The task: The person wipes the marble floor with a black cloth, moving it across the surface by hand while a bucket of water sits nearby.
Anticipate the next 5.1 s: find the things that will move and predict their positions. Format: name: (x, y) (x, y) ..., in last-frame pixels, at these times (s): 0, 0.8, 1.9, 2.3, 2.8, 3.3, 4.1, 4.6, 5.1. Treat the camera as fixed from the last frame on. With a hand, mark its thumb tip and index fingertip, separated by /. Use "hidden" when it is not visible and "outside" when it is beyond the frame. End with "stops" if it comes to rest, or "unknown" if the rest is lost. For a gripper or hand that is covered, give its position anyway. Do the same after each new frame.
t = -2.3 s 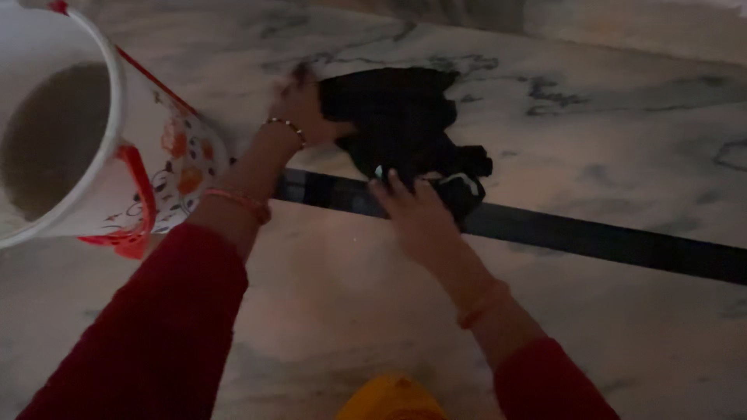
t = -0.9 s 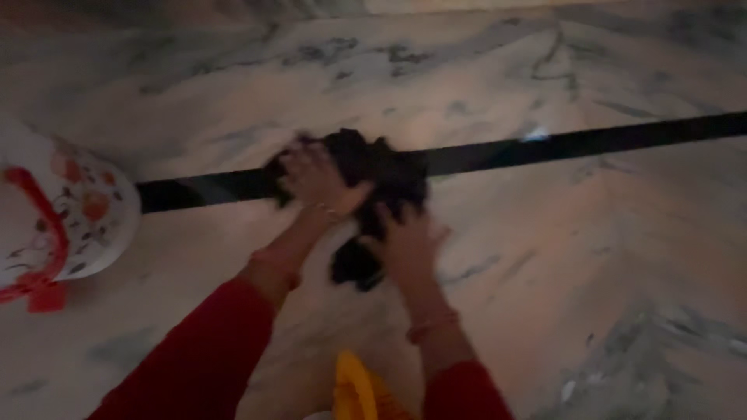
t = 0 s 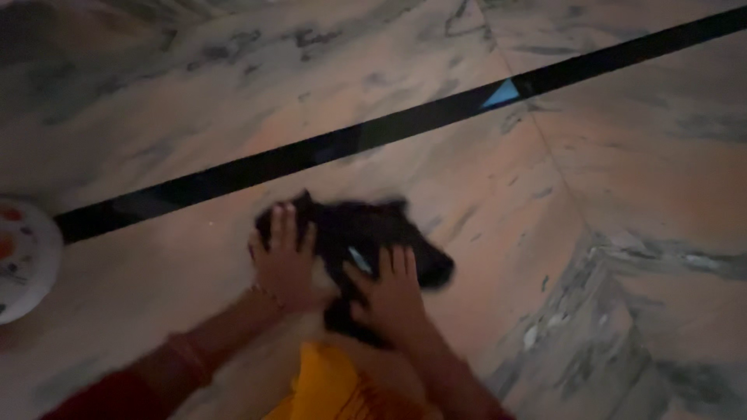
black cloth: (350, 245) (566, 253) (615, 213) (610, 205) (600, 242) (392, 305) (260, 417) (461, 320) outside
left hand: (338, 287)/(311, 226) (524, 351)/(540, 271) (588, 263)/(583, 231) (579, 247)/(578, 226) (533, 281)/(547, 261) (325, 339)/(325, 322) (257, 419)/(222, 389) (393, 327)/(406, 301) outside
right hand: (357, 310)/(349, 265) (569, 349)/(577, 290) (604, 250)/(618, 215) (614, 236)/(622, 204) (591, 308)/(612, 273) (427, 389)/(403, 345) outside (465, 379)/(483, 343) outside

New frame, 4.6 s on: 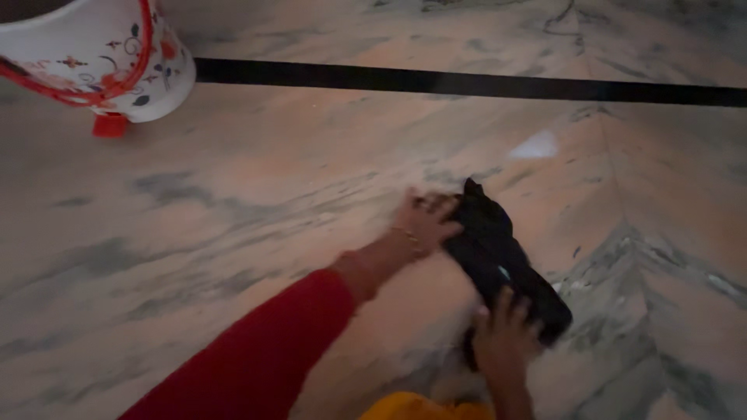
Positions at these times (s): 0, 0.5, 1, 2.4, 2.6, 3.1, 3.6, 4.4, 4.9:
black cloth: (496, 259) (167, 238) (458, 208) (489, 243) (487, 223) (482, 173) (429, 247) (354, 292) (364, 172)
left hand: (436, 241)/(454, 227) (140, 261)/(113, 238) (411, 227)/(412, 201) (448, 308)/(466, 253) (453, 250)/(463, 206) (448, 179)/(455, 151) (351, 288)/(382, 267) (343, 324)/(349, 268) (364, 186)/(359, 149)
right hand: (476, 315)/(504, 291) (217, 310)/(201, 274) (478, 265)/(491, 236) (474, 286)/(512, 251) (481, 240)/(517, 210) (478, 205)/(505, 168) (429, 332)/(438, 292) (365, 349)/(396, 300) (392, 205)/(408, 173)

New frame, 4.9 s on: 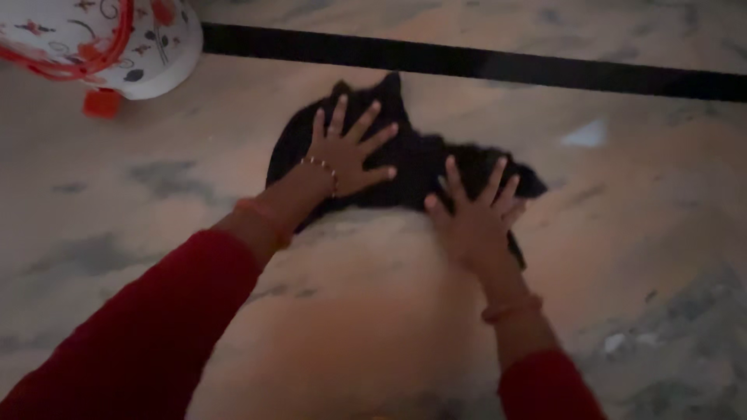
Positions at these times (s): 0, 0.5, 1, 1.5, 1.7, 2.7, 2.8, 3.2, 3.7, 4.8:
black cloth: (397, 157) (388, 124) (365, 261) (368, 224) (410, 177) outside outside (636, 391) (572, 318) outside
left hand: (395, 176)/(394, 128) (383, 156)/(378, 104) (335, 330)/(357, 286) (354, 260)/(355, 202) (403, 191)/(396, 141) outside outside (592, 312)/(639, 289) (413, 257)/(356, 230) (471, 227)/(421, 234)
right hand: (426, 202)/(451, 161) (427, 179)/(454, 148) (390, 382)/(401, 349) (384, 290)/(405, 252) (425, 225)/(453, 190) outside outside outside (508, 406)/(472, 342) outside

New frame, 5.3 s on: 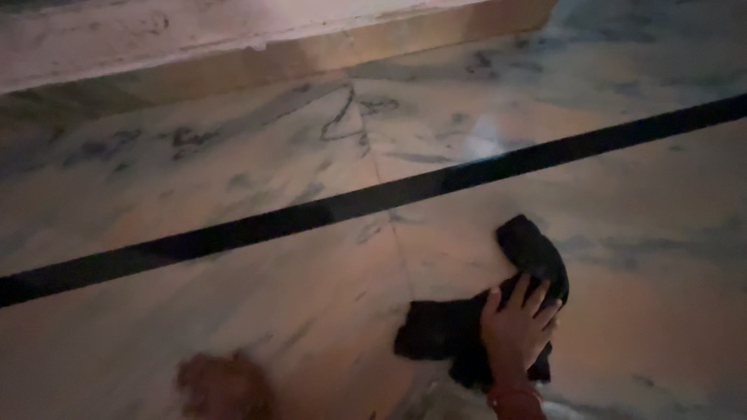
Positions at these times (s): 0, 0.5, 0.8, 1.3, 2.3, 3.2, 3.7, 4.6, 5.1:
black cloth: (490, 313) (535, 285) (492, 201) (381, 136) (480, 211) (433, 149) (237, 216) (478, 218) (465, 228)
left hand: (252, 340)/(214, 354) (380, 196)/(348, 182) (378, 204)/(344, 190) (363, 217)/(332, 198) (371, 204)/(341, 191) (426, 157)/(412, 123) (226, 237)/(176, 227) (470, 265)/(468, 209) (450, 296)/(454, 245)
right hand: (496, 287)/(531, 273) (515, 281)/(538, 281) (486, 174)/(510, 171) (362, 123)/(354, 98) (452, 230)/(482, 213) (432, 202)/(441, 176) (299, 262)/(295, 254) (531, 295)/(534, 276) (472, 273)/(503, 241)

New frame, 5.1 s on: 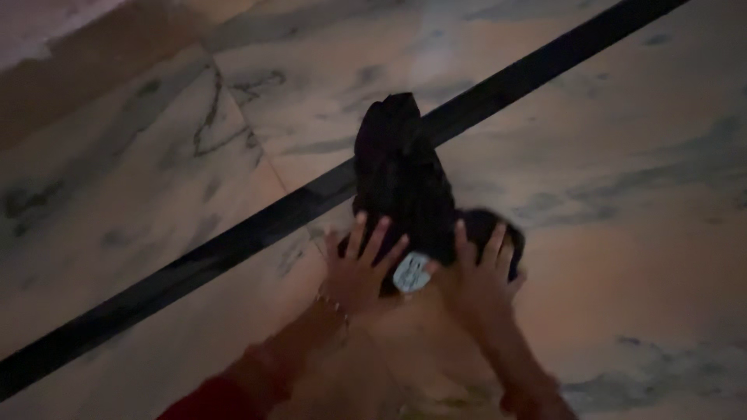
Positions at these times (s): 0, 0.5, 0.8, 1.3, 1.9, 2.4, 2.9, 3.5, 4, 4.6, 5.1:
black cloth: (414, 210) (484, 67) (470, 98) (398, 268) (399, 224) (424, 24) outside outside (416, 27) outside (352, 112)
left hand: (406, 298)/(404, 233) (459, 114)/(460, 59) (441, 163)/(449, 115) (378, 356)/(383, 306) (379, 267)/(376, 217) (408, 76)/(397, 10) (403, 55)/outside (397, 63)/(379, 1) (392, 75)/(374, 16) (434, 51)/outside (316, 193)/(303, 138)
right hand: (429, 267)/(463, 219) (506, 111)/(528, 74) (503, 169)/(513, 129) (409, 361)/(435, 302) (393, 277)/(432, 234) (429, 71)/(467, 37) (446, 38)/(473, 6) (479, 11)/outside (482, 97)/(465, 57) (472, 82)/(496, 38) (366, 212)/(388, 163)

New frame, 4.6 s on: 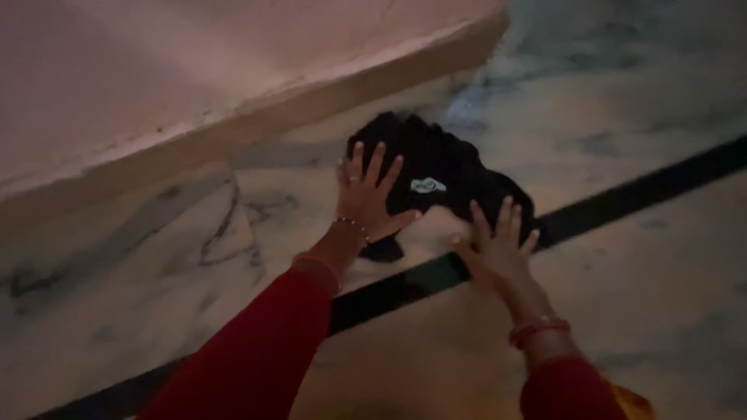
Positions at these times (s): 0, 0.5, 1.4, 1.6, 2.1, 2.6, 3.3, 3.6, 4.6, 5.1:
black cloth: (432, 173) (334, 269) (437, 295) (450, 357) (267, 239) (407, 171) (557, 396) (530, 351) outside (661, 392)
left hand: (416, 218)/(398, 160) (287, 348)/(282, 290) (404, 360)/(407, 311) outside/(412, 393) (246, 282)/(198, 248) (399, 223)/(381, 190) outside outside/(487, 377) outside (622, 356)/(608, 305)
right hand: (451, 243)/(473, 205) (337, 374)/(366, 319) (478, 383)/(488, 329) outside/(469, 385) (308, 287)/(298, 249) (477, 206)/(463, 178) outside/(563, 409) outside/(537, 380) outside outside

